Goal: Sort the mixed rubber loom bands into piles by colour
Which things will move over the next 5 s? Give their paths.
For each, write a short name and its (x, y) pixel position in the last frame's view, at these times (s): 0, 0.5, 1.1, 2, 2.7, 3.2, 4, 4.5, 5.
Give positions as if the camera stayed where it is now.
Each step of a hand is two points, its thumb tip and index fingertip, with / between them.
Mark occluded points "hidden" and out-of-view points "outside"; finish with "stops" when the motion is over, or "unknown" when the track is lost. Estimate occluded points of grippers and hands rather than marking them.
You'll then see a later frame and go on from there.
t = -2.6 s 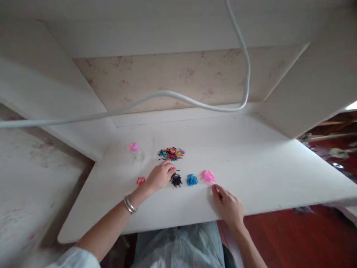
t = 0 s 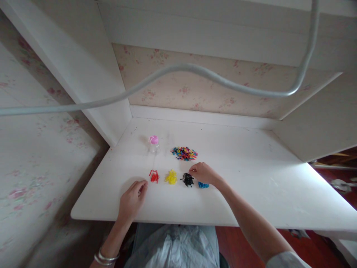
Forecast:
pink loom band: hidden hidden hidden hidden hidden (192, 158) (201, 165) hidden hidden
left hand: (146, 186)/(148, 184) (163, 175)/(164, 176) (178, 157)/(179, 158) (190, 167)/(190, 169) (172, 175)/(173, 175) (147, 184)/(148, 182) (148, 184)/(149, 183) (148, 185)/(149, 183) (175, 171)/(175, 173)
right hand: (192, 171)/(190, 174) (225, 181)/(221, 181) (226, 188)/(221, 188) (224, 189)/(220, 188) (221, 182)/(216, 182) (196, 159)/(192, 158) (205, 165)/(201, 166) (214, 175)/(209, 177) (233, 188)/(229, 187)

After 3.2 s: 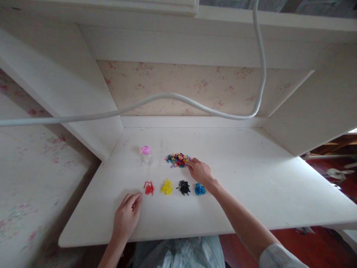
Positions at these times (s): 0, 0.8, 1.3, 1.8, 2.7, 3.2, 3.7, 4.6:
pink loom band: (186, 165) (195, 171) hidden hidden hidden hidden hidden hidden
blue loom band: hidden hidden hidden hidden hidden hidden (171, 165) (199, 186)
left hand: (141, 198)/(142, 196) (142, 198)/(143, 196) (142, 199)/(143, 197) (168, 181)/(169, 182) (172, 167)/(171, 167) (172, 166)/(172, 167) (171, 166)/(171, 166) (200, 186)/(196, 189)
right hand: (190, 166)/(187, 164) (199, 171)/(195, 173) (209, 180)/(205, 183) (229, 192)/(226, 191) (228, 192)/(224, 191) stops

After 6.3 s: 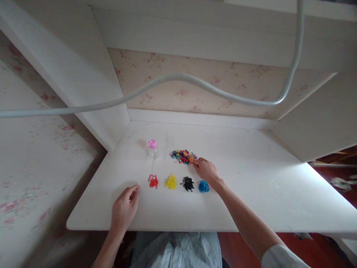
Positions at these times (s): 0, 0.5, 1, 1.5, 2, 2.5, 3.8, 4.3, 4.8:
red loom band: (194, 164) (188, 163) (149, 177) hidden hidden hidden hidden hidden hidden
left hand: (139, 190)/(138, 188) (139, 189)/(140, 187) (139, 189)/(140, 187) (140, 189)/(141, 188) (175, 167)/(175, 166) (177, 163)/(176, 163) (217, 177)/(214, 178) (209, 174)/(208, 179) (162, 199)/(164, 198)
right hand: (194, 164)/(193, 164) (189, 165)/(188, 166) (155, 178)/(154, 180) (189, 184)/(183, 184) (242, 197)/(244, 190) (239, 195)/(242, 187) (240, 196)/(241, 188) (240, 196)/(241, 189) (239, 189)/(239, 184)

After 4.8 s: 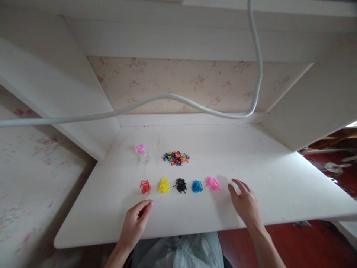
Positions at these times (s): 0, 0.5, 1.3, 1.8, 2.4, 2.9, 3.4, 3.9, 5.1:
yellow loom band: hidden hidden (191, 160) (155, 183) hidden hidden hidden hidden hidden
left hand: (152, 205)/(155, 204) (151, 206)/(153, 209) (152, 205)/(156, 204) (153, 204)/(156, 207) (152, 205)/(156, 207) (165, 180)/(167, 182) (174, 164)/(173, 165) (171, 162)/(170, 163) (136, 191)/(138, 189)
right hand: (230, 186)/(231, 180) (190, 165)/(189, 163) (195, 161)/(194, 164) (157, 182)/(156, 185) (163, 181)/(161, 183) (216, 193)/(214, 190) (213, 195)/(210, 191) (213, 195)/(209, 192) (195, 178)/(192, 179)

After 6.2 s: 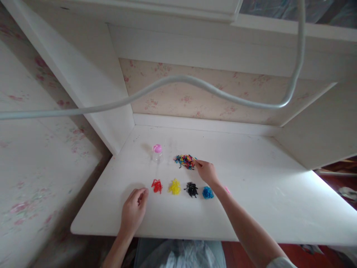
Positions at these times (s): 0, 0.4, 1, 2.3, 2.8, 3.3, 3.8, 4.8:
left hand: (147, 193)/(148, 192) (147, 193)/(148, 192) (147, 193)/(149, 192) (163, 187)/(164, 186) (199, 177)/(195, 176) (198, 169)/(196, 171) (198, 169)/(195, 171) (154, 188)/(154, 186)
right hand: (196, 162)/(194, 165) (200, 161)/(198, 161) (189, 165)/(186, 167) (229, 204)/(227, 203) (228, 204)/(223, 202) (229, 203)/(223, 201) (228, 204)/(222, 201) (214, 182)/(209, 184)

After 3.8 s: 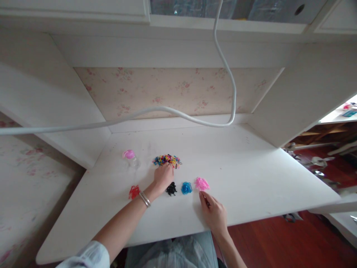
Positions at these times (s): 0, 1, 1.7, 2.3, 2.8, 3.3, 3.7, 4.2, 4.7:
red loom band: hidden hidden (171, 168) (149, 185) (134, 188) hidden hidden hidden hidden
left hand: (173, 167)/(172, 170) (127, 195)/(129, 194) (119, 209)/(122, 206) (120, 209)/(123, 206) (121, 208)/(123, 205) (133, 198)/(136, 197) (154, 176)/(155, 176) (157, 171)/(157, 173) (158, 168)/(158, 170)
right hand: (202, 196)/(199, 194) (185, 177)/(183, 180) (171, 169)/(173, 171) (151, 185)/(151, 188) (138, 192)/(137, 194) (181, 198)/(179, 197) (199, 200)/(197, 197) stops

